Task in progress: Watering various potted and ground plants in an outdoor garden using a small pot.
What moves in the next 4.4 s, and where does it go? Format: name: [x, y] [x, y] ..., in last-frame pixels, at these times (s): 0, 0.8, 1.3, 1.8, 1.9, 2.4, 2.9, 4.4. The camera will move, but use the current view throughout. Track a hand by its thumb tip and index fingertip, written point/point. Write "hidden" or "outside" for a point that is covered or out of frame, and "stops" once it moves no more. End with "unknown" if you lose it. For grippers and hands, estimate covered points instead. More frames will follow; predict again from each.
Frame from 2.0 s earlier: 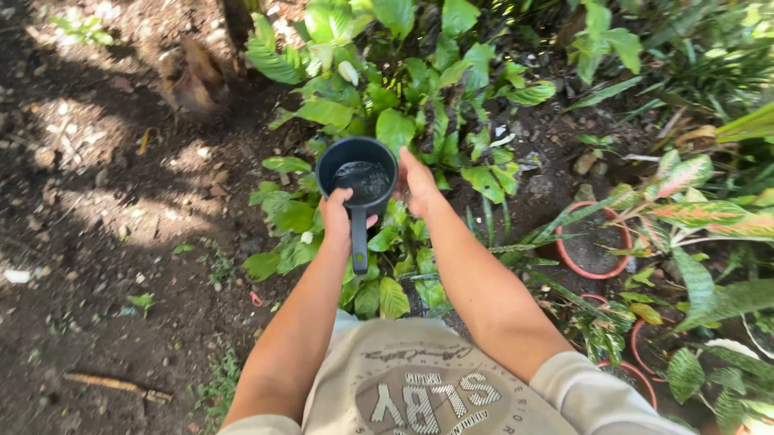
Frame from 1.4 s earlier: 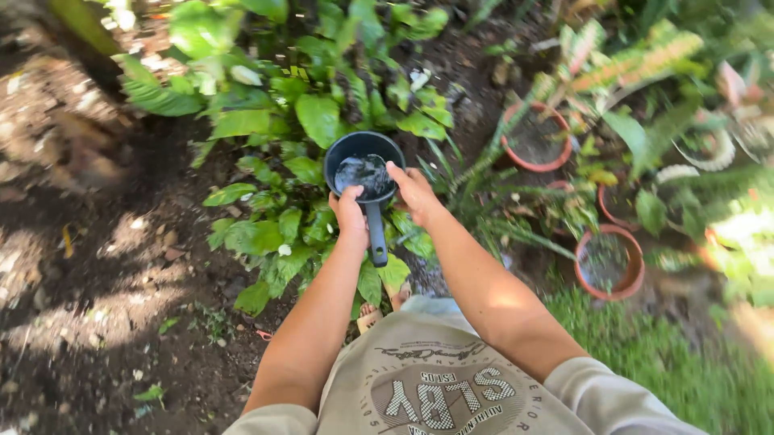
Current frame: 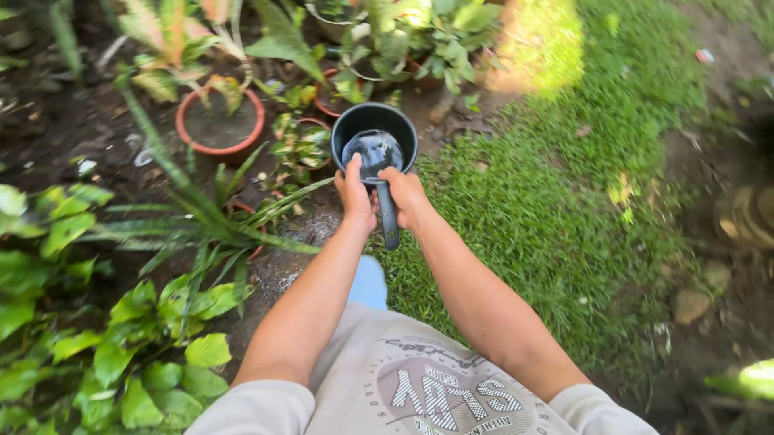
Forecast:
black plastic water dipper: [374, 144] [518, 30] outside outside outside outside outside outside
left hand: [355, 155]/[355, 160] [503, 31]/[486, 46] outside/[504, 12] outside outside outside outside outside
right hand: [381, 171]/[376, 182] [520, 54]/[508, 64] [538, 10]/[527, 22] outside outside outside outside outside

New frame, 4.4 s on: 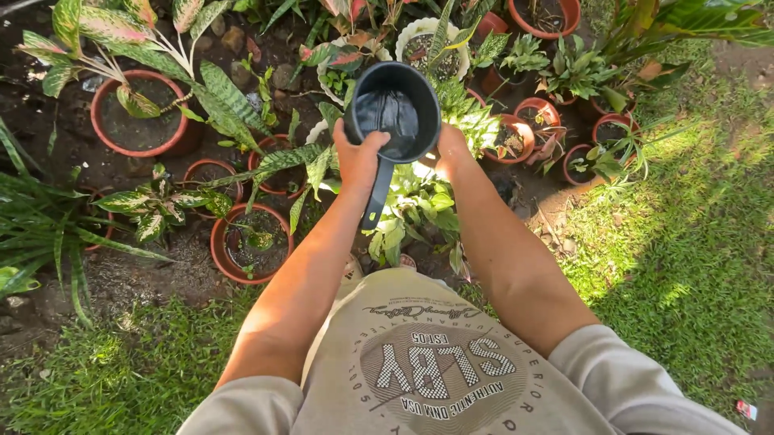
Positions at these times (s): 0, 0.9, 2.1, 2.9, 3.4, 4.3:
black plastic water dipper: [393, 112] [386, 119] [411, 129] [403, 120] [384, 114] [403, 124]
left hand: [381, 133]/[342, 119] [375, 141]/[334, 123] [410, 156]/[356, 104] [406, 151]/[346, 93] [370, 137]/[340, 131] [386, 144]/[358, 129]
right hand: [432, 120]/[424, 125] [432, 124]/[424, 135] [430, 146]/[423, 145] [422, 133]/[414, 138] [429, 104]/[420, 115] [448, 121]/[439, 127]

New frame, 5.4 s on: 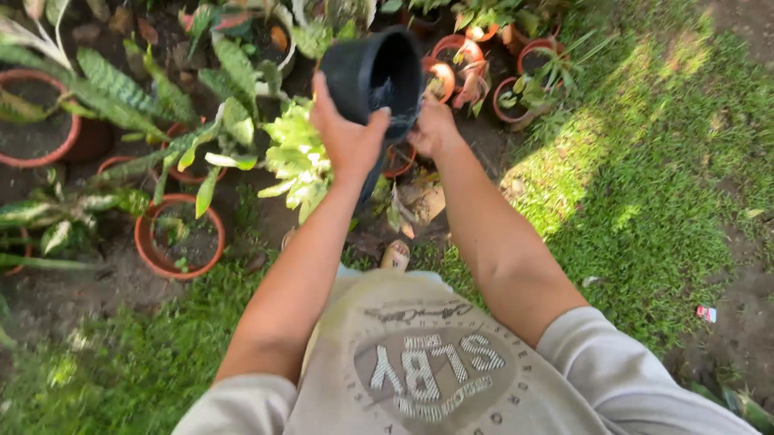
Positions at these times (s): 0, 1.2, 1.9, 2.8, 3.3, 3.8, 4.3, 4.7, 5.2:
black plastic water dipper: [373, 82] [520, 91] [643, 82] outside outside outside outside outside outside
left hand: [378, 120]/[314, 85] [505, 109]/[471, 92] [639, 97]/[588, 82] outside outside outside outside outside outside
right hand: [411, 96]/[408, 85] [561, 103]/[549, 105] [678, 98]/[668, 100] outside outside outside outside outside outside

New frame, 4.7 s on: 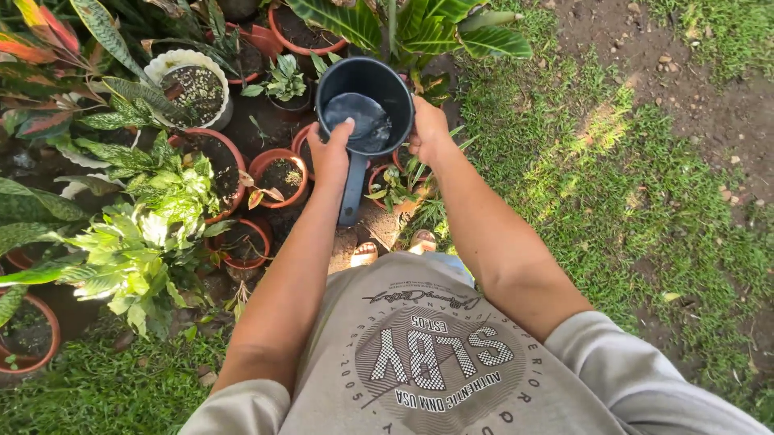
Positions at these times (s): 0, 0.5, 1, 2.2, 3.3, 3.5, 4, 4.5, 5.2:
black plastic water dipper: [364, 106] [402, 106] [464, 60] [485, 22] outside outside outside outside outside
left hand: [351, 121]/[318, 119] [400, 123]/[344, 96] [477, 83]/[412, 56] [487, 39]/[432, 52] outside outside outside outside outside
right hand: [410, 96]/[412, 115] [433, 112]/[422, 113] [471, 79]/[468, 77] [520, 15]/[504, 27] outside outside outside outside outside

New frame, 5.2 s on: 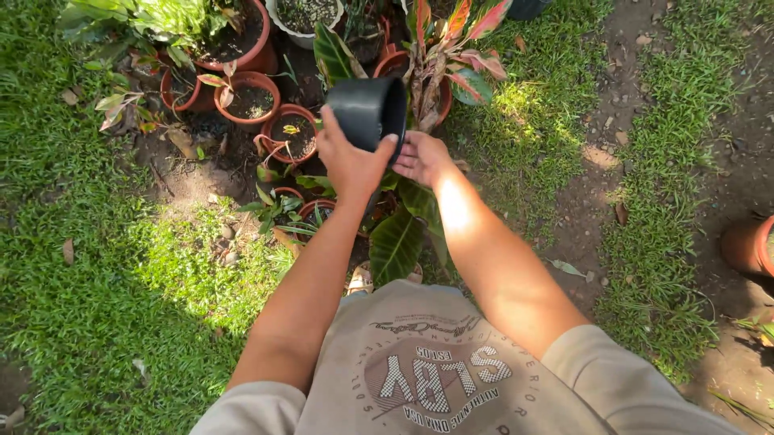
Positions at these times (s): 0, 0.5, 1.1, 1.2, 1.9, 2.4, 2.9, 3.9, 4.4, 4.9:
black plastic water dipper: [368, 116] [395, 104] [373, 107] [370, 107] [381, 118] [467, 139] [592, 198] [710, 85] [744, 1] outside
left hand: [390, 139]/[321, 106] [406, 153]/[364, 89] [391, 149]/[342, 91] [391, 149]/[340, 92] [375, 136]/[328, 125] [456, 164]/[440, 152] [579, 221]/[556, 207] [697, 110]/[665, 106] [733, 28]/[701, 33] outside
right hand: [408, 134]/[398, 137] [407, 126]/[395, 129] [414, 148]/[406, 136] [416, 145]/[408, 139] [416, 155]/[423, 147] [503, 173]/[488, 179] [616, 240]/[612, 228] [729, 117]/[719, 113] [768, 23]/[760, 28] outside

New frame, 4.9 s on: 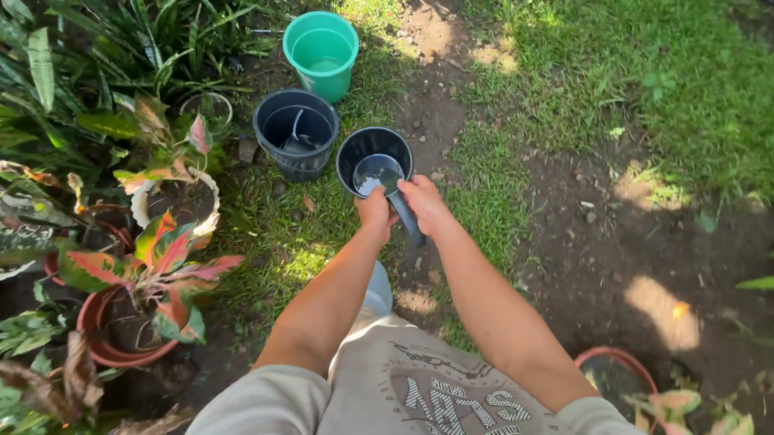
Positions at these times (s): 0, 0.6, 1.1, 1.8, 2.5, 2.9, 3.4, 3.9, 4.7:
black plastic water dipper: [374, 163] [382, 43] outside outside outside outside [313, 61] [318, 55] [335, 51]
green plastic bucket: [321, 53] [321, 53] [321, 53] [321, 53] [321, 53] [321, 53] [318, 51] [325, 38] [343, 21]
left hand: [382, 186]/[377, 184] [389, 64]/[381, 73] [393, 1]/[382, 15] outside outside [309, 13]/[317, 41] [316, 76]/[315, 84] [324, 63]/[322, 67] [340, 44]/[340, 48]
right hand: [399, 180]/[398, 183] [406, 54]/[405, 62] outside outside outside outside/[328, 0] [324, 55]/[323, 57] [332, 55]/[313, 43] [350, 54]/[333, 43]

